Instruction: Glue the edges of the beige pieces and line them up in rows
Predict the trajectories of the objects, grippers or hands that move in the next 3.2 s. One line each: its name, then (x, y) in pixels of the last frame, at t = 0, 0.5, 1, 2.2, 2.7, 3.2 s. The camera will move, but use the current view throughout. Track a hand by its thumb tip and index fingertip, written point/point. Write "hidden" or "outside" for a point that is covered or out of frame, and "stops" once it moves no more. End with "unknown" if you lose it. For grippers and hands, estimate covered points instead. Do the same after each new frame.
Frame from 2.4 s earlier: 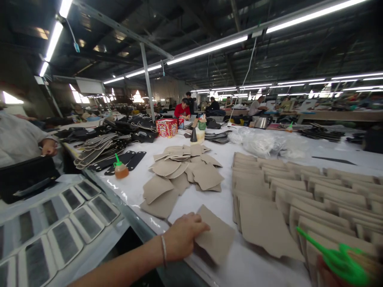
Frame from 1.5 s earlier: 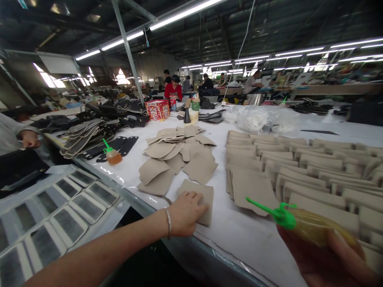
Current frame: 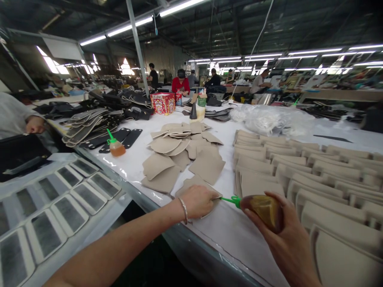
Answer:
glue bottle with green nozzle: (261, 211) (262, 212) (262, 216) (256, 226) (260, 222) (273, 221)
right hand: (250, 208)/(265, 194) (252, 210)/(265, 197) (254, 217)/(266, 203) (250, 224)/(259, 208) (253, 220)/(263, 205) (270, 220)/(273, 207)

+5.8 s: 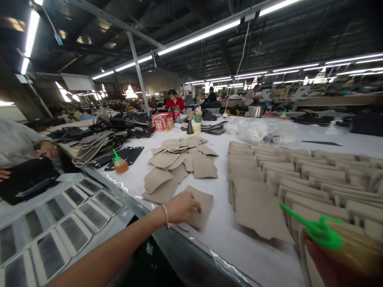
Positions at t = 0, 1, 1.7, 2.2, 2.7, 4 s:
glue bottle with green nozzle: hidden (275, 232) (240, 214) (242, 211) (238, 229) (245, 229)
beige piece: (197, 207) (191, 204) stops
left hand: (192, 213)/(203, 212) (199, 208)/(205, 208) (203, 211)/(208, 208) stops

